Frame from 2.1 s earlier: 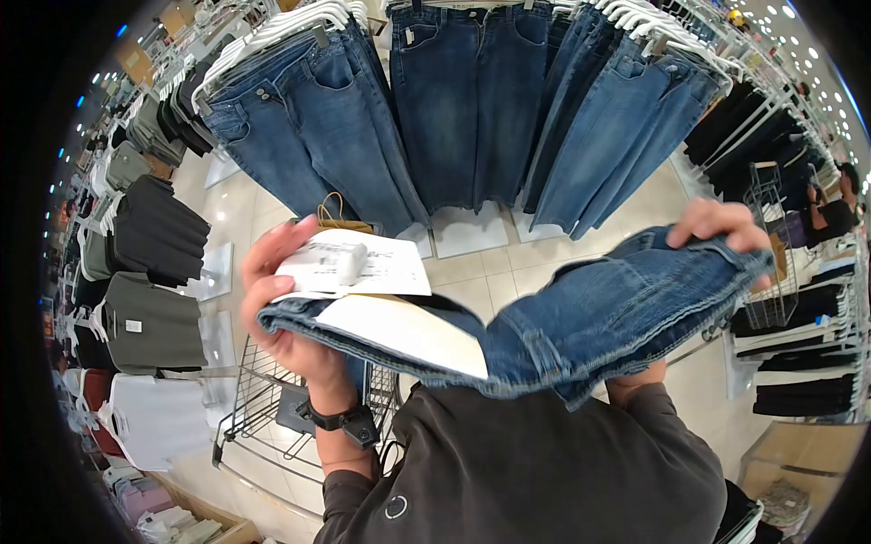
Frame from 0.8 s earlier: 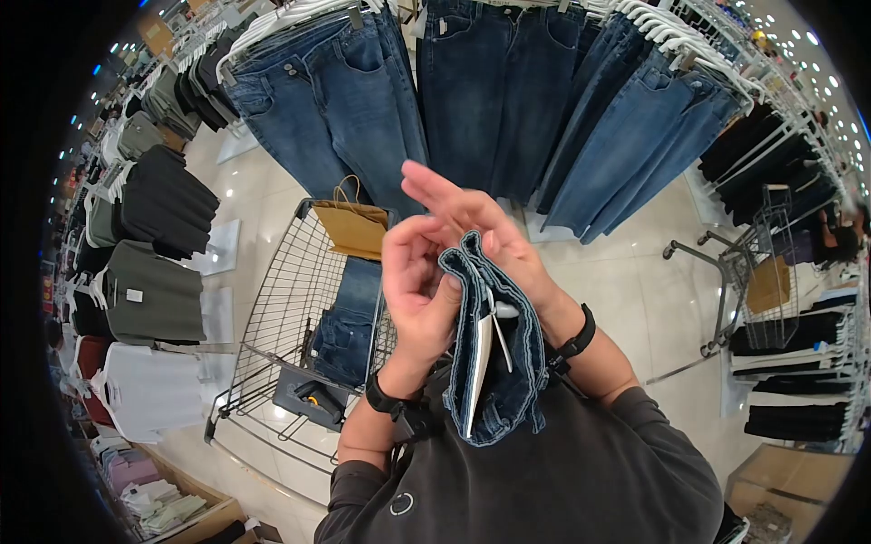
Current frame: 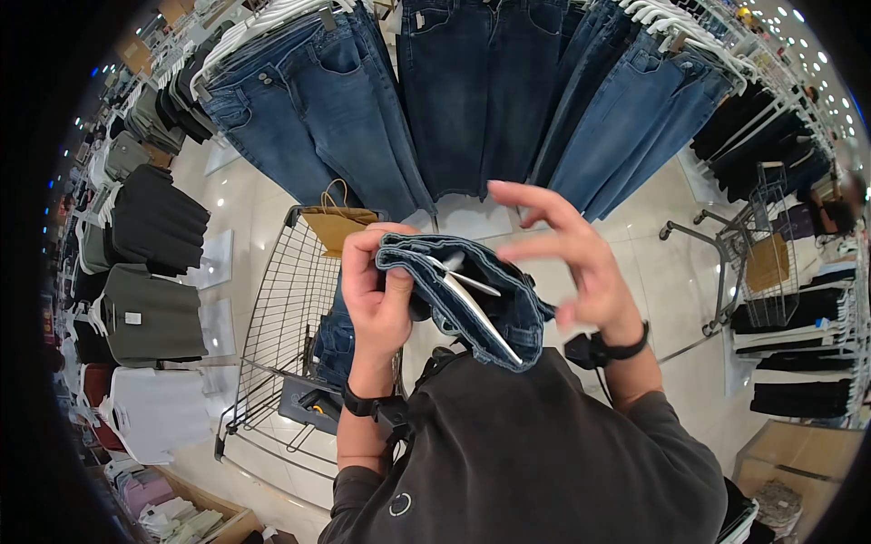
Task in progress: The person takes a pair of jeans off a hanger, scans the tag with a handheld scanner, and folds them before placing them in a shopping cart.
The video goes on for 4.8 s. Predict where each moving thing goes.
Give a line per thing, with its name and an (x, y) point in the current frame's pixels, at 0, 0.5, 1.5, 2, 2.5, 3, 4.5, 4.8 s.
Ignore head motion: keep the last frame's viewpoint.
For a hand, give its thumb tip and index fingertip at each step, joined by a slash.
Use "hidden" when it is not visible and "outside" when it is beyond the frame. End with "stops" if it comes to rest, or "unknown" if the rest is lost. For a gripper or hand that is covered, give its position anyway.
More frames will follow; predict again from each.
blue jeans with paper tags: (470, 299) (478, 265) (505, 284) (452, 303) (452, 307) (474, 318) (442, 359) (465, 352)
left hand: (407, 259)/(398, 242) (408, 251)/(386, 224) (476, 297)/(478, 272) (428, 309)/(434, 285) (402, 332)/(408, 308) (406, 374)/(418, 341) (219, 441)/(221, 379) (174, 436)/(164, 382)
right hand: (544, 328)/(511, 233) (538, 274)/(550, 255) (519, 287)/(510, 247) (490, 309)/(485, 312) (481, 283)/(468, 298) (536, 319)/(550, 320) (526, 336)/(507, 333) (534, 330)/(522, 326)

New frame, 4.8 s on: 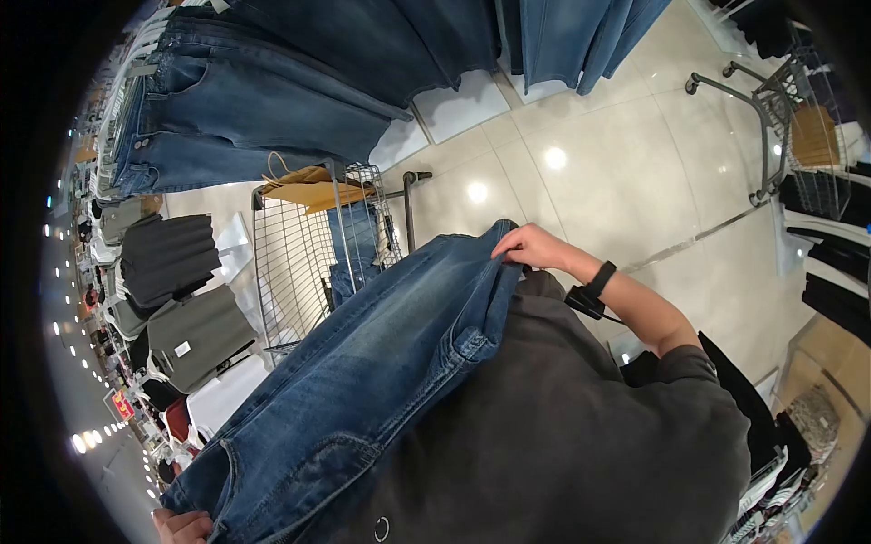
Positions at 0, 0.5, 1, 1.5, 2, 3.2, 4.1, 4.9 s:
blue jeans with paper tags: (381, 354) (373, 368) (353, 381) (224, 358) (226, 356) (295, 336) (381, 226) (360, 214)
left hand: (191, 505)/(172, 480) (185, 494)/(166, 469) (168, 472)/(153, 450) (106, 389)/(94, 364) (76, 351)/(72, 329) (267, 171)/(269, 158) (339, 247)/(352, 208) (289, 245)/(284, 226)
right hand: (512, 259)/(496, 258) (512, 319)/(472, 305) (491, 331)/(477, 318) (440, 332)/(438, 320) (419, 345)/(430, 325) (314, 336)/(296, 263) (449, 195)/(427, 185) (491, 171)/(489, 167)

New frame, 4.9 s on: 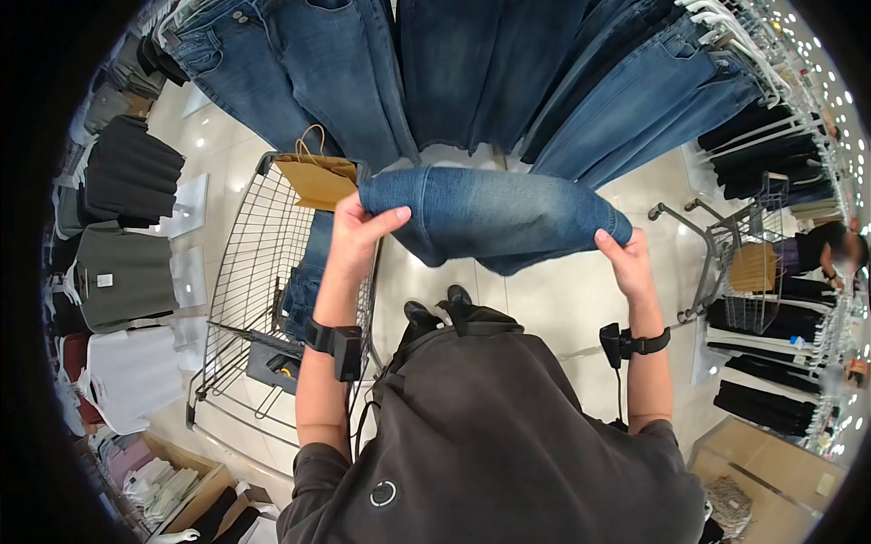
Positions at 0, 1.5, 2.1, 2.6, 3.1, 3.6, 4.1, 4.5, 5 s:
blue jeans with paper tags: (493, 218) (554, 155) (546, 185) (461, 385) (487, 450) (494, 495) (483, 353) (479, 301) (449, 285)
left hand: (403, 209)/(403, 191) (561, 96)/(504, 57) (513, 152)/(482, 136) (314, 462)/(328, 444) (299, 495)/(309, 484) (452, 388)/(493, 362) (452, 390)/(475, 371) (435, 361)/(454, 348) (388, 309)/(406, 299)
right hand: (597, 230)/(586, 227) (736, 82)/(704, 58) (713, 104)/(681, 85) (689, 434)/(696, 414) (684, 456)/(690, 441) (677, 525)/(677, 527) (691, 374)/(688, 343) (583, 205)/(575, 175) (567, 257)/(510, 248)

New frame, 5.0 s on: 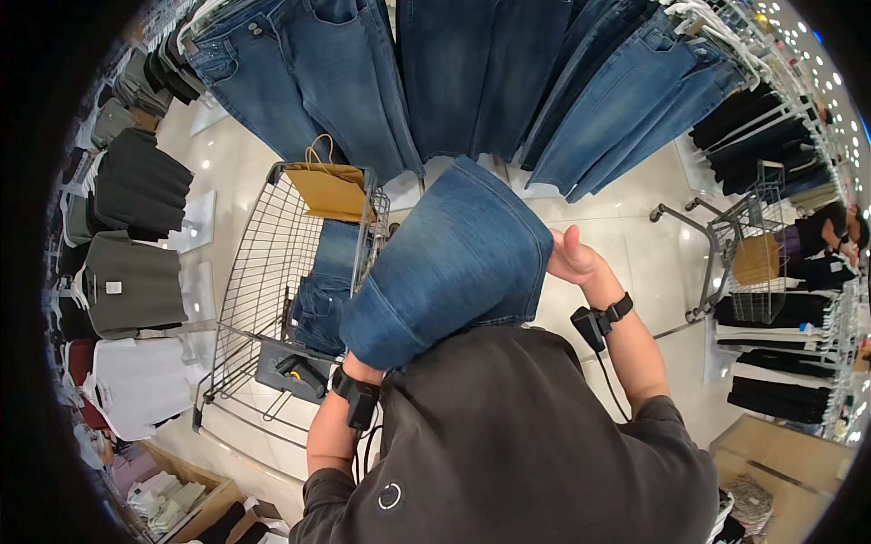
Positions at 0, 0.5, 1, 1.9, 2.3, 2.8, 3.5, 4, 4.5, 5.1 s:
blue jeans with paper tags: (456, 265) (451, 252) (431, 164) (469, 94) (485, 185) (464, 223) (463, 229) (337, 201) (316, 217) (313, 228)
left hand: (397, 293)/(415, 285) (346, 223)/(372, 213) (340, 125)/(360, 122) (395, 161)/(391, 135) (382, 151)/(391, 137) (370, 214)/(374, 194) (417, 223)/(451, 223) (339, 262)/(323, 223) (292, 266)/(290, 244) (306, 258)/(318, 253)
right hand: (564, 227)/(511, 227) (520, 216)/(509, 199) (529, 102)/(513, 99) (558, 155)/(549, 125) (579, 133)/(568, 131) (543, 174)/(542, 173) (473, 265)/(463, 266) (401, 166)/(391, 121) (372, 151)/(356, 179) (322, 181)/(323, 187)

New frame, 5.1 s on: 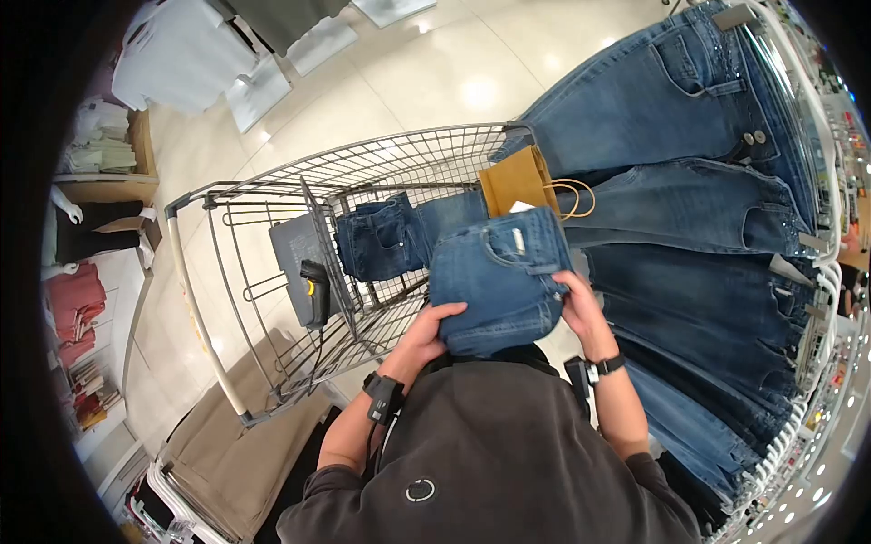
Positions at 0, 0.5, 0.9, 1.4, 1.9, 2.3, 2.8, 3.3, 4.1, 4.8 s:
blue jeans with paper tags: (497, 283) (431, 248) (407, 214) (453, 203) (445, 236) (448, 224) (445, 240) stops
left hand: (462, 304)/(469, 298) (416, 246)/(413, 237) (415, 231)/(408, 212) (445, 228)/(438, 219) (430, 262)/(412, 259) (475, 238)/(468, 206) (471, 242)/(470, 211) (460, 246)/(452, 227) (570, 374)/(577, 359) (595, 372)/(603, 357)
right hand: (556, 274)/(545, 266) (495, 264)/(484, 269) (552, 265)/(539, 264) (556, 288)/(544, 286) (556, 307)/(548, 306) (557, 320)/(553, 319) (575, 373)/(572, 371) (670, 392)/(672, 383) (816, 379)/(818, 378) (810, 411)/(809, 408)

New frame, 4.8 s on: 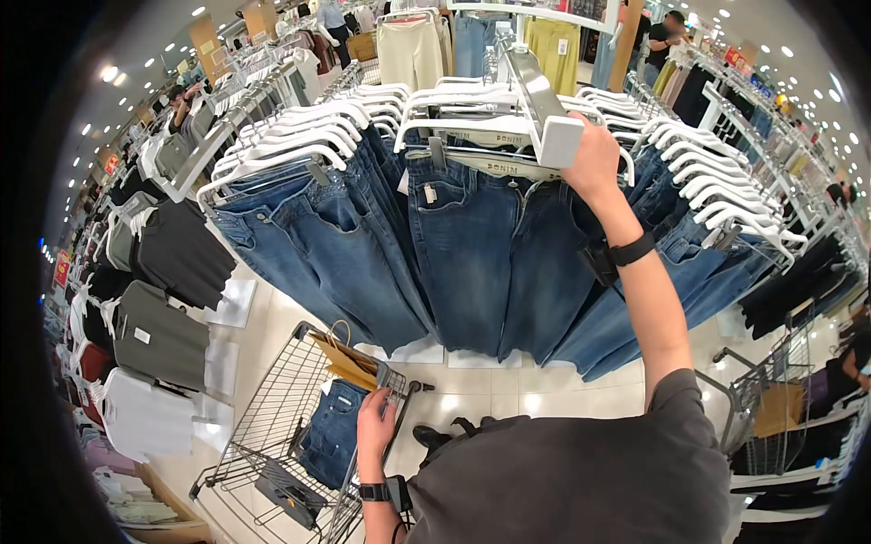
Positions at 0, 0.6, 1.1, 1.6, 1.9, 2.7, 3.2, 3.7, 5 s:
dark blue jeans on white hanger: (504, 258) (501, 228) (509, 256) (497, 304) (492, 333) (486, 319) (473, 307) (476, 330) (476, 325)
left hand: (393, 405)/(388, 392) (384, 421)/(379, 409) (399, 406)/(391, 386) (422, 365)/(386, 331) (439, 369)/(429, 352) (442, 412)/(444, 408) (433, 451)/(444, 451) (377, 459)/(394, 452) (432, 486)/(422, 459)
right hand: (543, 137)/(553, 134) (562, 108)/(574, 105) (584, 153)/(597, 147) (560, 213)/(571, 203) (566, 240)/(578, 228) (597, 288)/(600, 276) (478, 410)/(487, 385) (505, 444)/(496, 444) (502, 460)/(489, 447)

